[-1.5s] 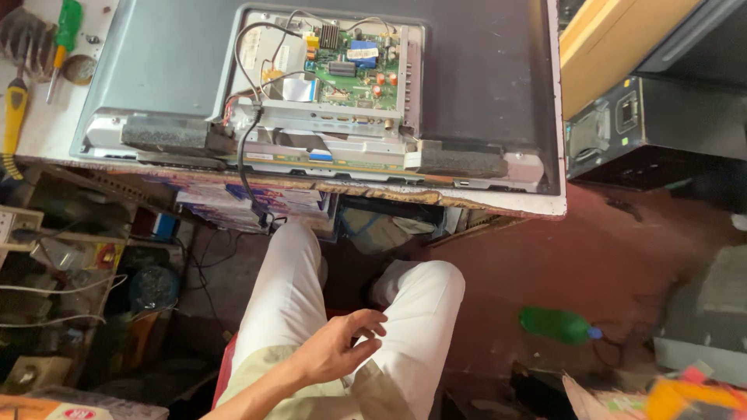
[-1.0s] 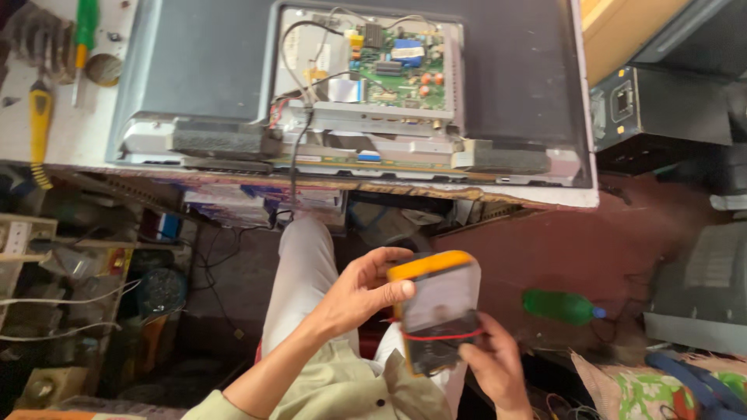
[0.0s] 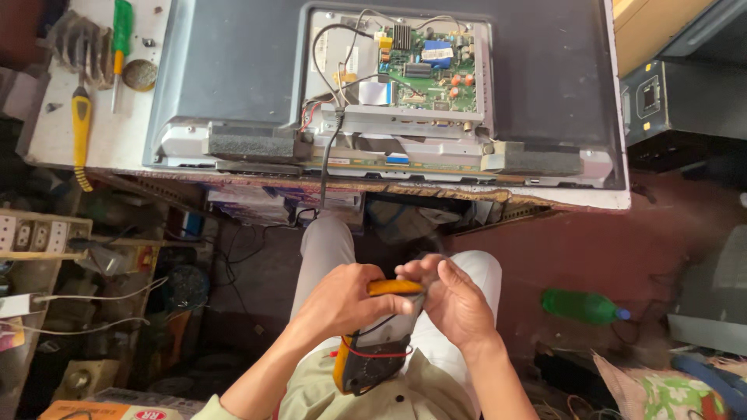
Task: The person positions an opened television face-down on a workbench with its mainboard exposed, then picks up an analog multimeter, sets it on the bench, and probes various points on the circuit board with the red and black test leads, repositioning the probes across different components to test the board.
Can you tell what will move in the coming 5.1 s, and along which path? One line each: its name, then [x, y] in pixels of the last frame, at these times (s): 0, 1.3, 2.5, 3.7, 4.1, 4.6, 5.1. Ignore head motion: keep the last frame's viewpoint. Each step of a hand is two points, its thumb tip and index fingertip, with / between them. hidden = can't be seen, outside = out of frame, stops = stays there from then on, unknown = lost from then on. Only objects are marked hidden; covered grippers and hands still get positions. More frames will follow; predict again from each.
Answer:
yellow analog multimeter: [376, 336] [360, 268] [335, 279] [343, 276] [341, 276] [353, 293] [359, 296]
red test probe with lead: [373, 352] [403, 309] [438, 285] hidden hidden [411, 320] [419, 316]
left hand: [412, 311]/[380, 290] [354, 259]/[335, 249] [304, 255]/[304, 250] [326, 247]/[321, 246] [322, 248]/[318, 247] [336, 254]/[334, 254] [340, 257]/[335, 257]
right hand: [451, 262]/[424, 265] [408, 320]/[409, 297] [443, 292]/[436, 280] [397, 295]/[394, 283] [400, 294]/[400, 276] [414, 308]/[408, 299] [425, 340]/[429, 333]

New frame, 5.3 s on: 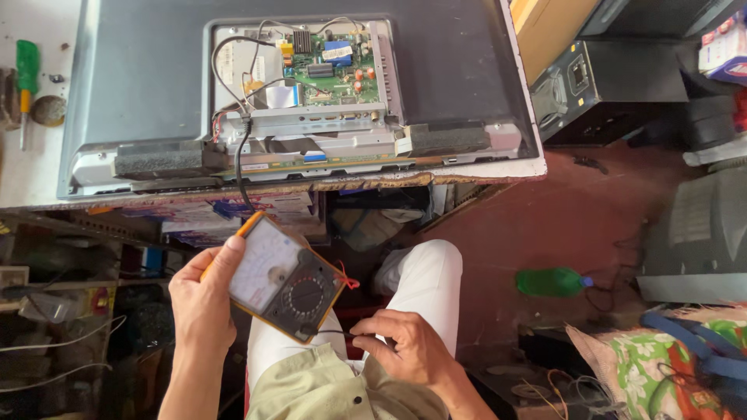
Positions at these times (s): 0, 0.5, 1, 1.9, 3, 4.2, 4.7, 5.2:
yellow analog multimeter: [280, 278] [291, 296] [297, 312] [329, 290] [459, 118] [450, 19] stops
red test probe with lead: [348, 280] [366, 297] [368, 346] hidden [380, 256] [444, 262] [517, 244] [607, 174]
black test probe with lead: [356, 335] [349, 337] hidden hidden hidden [449, 249] [525, 251] [562, 148]
left hand: [235, 243]/[244, 248] [252, 259]/[259, 262] [246, 269]/[261, 277] [290, 273]/[300, 262] [380, 309]/[401, 267] [453, 266]/[463, 264] [537, 247]/[545, 245] [462, 198]/[476, 162]
right hand: [358, 343]/[358, 332] [357, 339]/[372, 280] [330, 391]/[353, 292] [330, 356]/[377, 277] [483, 106]/[466, 93] [477, 240]/[471, 226] [537, 269]/[540, 257] [588, 140]/[589, 141]

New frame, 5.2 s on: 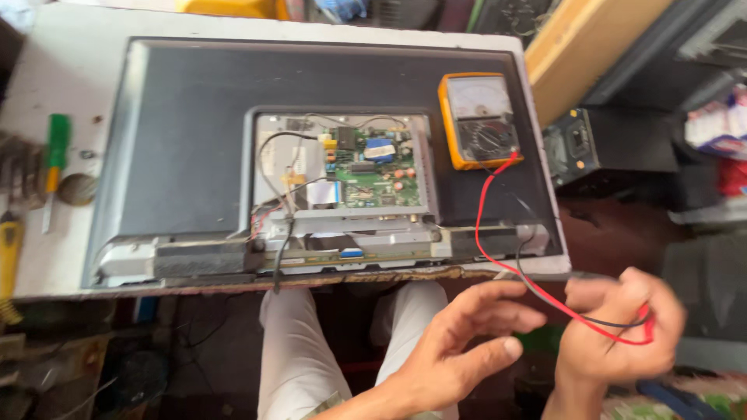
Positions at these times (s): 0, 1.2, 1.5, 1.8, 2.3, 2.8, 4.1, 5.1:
red test probe with lead: [647, 321] [525, 125] [519, 122] [520, 126] [521, 133] [557, 133] [581, 133] [712, 26]
black test probe with lead: [598, 282] [521, 198] [528, 197] [513, 209] hidden hidden [363, 229] [226, 130]
left hand: [509, 346]/[520, 302] [345, 345]/[351, 333] [348, 343]/[354, 331] [350, 346]/[357, 335] [347, 344]/[353, 332] [343, 348]/[348, 336] [373, 245]/[370, 205] [245, 116]/[254, 116]
right hand: [628, 285]/[625, 278] [497, 141]/[496, 119] [490, 145]/[499, 132] [487, 135]/[506, 146] [493, 141]/[491, 129] [525, 142]/[528, 128] [572, 157]/[552, 131] outside/[702, 35]

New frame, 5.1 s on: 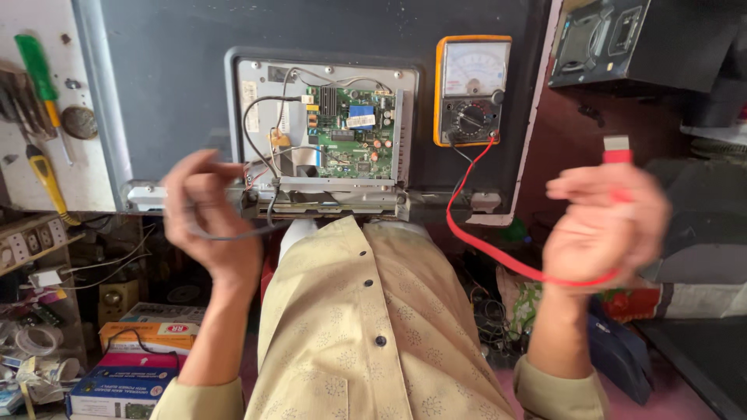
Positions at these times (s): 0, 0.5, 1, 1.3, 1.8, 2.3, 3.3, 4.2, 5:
red test probe with lead: [617, 169] [414, 171] [393, 161] [397, 158] [394, 153] [395, 150] [390, 154] [388, 153] [383, 151]
black test probe with lead: [204, 187] [343, 188] [357, 187] [359, 184] [365, 186] [366, 183] [366, 184] [367, 178] [369, 176]
left hand: [217, 175]/[226, 158] [358, 177]/[355, 165] [366, 176]/[362, 164] [367, 174]/[363, 161] [369, 175]/[363, 166] [368, 181]/[366, 167] [367, 182]/[364, 169] [368, 172]/[364, 163] [366, 170]/[363, 163]
right hand: [621, 204]/[610, 169] [405, 167]/[410, 161] [386, 158]/[389, 149] [389, 156]/[390, 146] [384, 152]/[382, 139] [384, 149]/[381, 138] [380, 155]/[377, 145] stops

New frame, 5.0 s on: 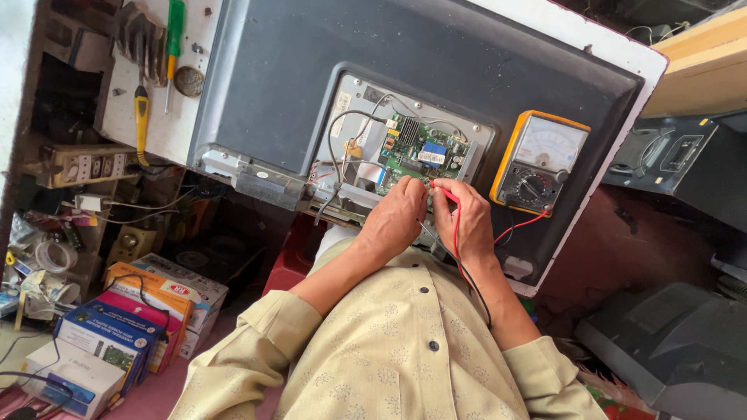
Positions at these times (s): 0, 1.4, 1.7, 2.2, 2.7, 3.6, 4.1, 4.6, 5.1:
red test probe with lead: [444, 192] [445, 195] [458, 187] [577, 201] [563, 186] [427, 161] [415, 151] [413, 152] [523, 122]
black test probe with lead: [421, 210] [417, 208] [384, 194] [372, 191] [372, 186] [372, 183] [375, 181] [374, 184] [371, 189]
left hand: [420, 204]/[420, 197] [419, 206]/[418, 196] [386, 196]/[388, 178] [383, 189]/[380, 179] [381, 188]/[381, 177] [384, 181]/[385, 170] [385, 180]/[387, 168] [384, 181]/[387, 169] [383, 190]/[384, 179]
right hand: [436, 191]/[437, 182] [439, 192]/[438, 184] [460, 193]/[458, 182] [543, 200]/[554, 196] [530, 190]/[536, 203] [421, 158]/[425, 158] [407, 148]/[415, 150] [404, 149]/[411, 150] [531, 136]/[520, 131]

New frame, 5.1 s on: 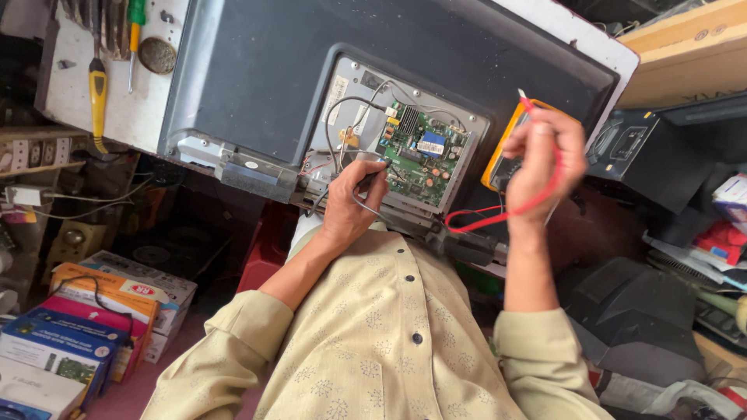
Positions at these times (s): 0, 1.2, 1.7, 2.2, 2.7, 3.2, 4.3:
red test probe with lead: [533, 112] [450, 199] [448, 195] [445, 191] [444, 189] [443, 190] [448, 201]
black test probe with lead: [370, 177] [399, 201] [403, 203] [410, 202] [412, 200] [410, 199] [370, 233]
left hand: [383, 178]/[384, 167] [410, 196]/[417, 181] [413, 195]/[419, 181] [417, 193]/[423, 180] [418, 193]/[422, 179] [415, 194]/[420, 180] [378, 227]/[379, 213]
right hand: [541, 127]/[529, 120] [443, 194]/[448, 188] [440, 192]/[446, 183] [437, 188]/[442, 180] [435, 187]/[441, 179] [434, 188]/[440, 180] [439, 200]/[444, 190]

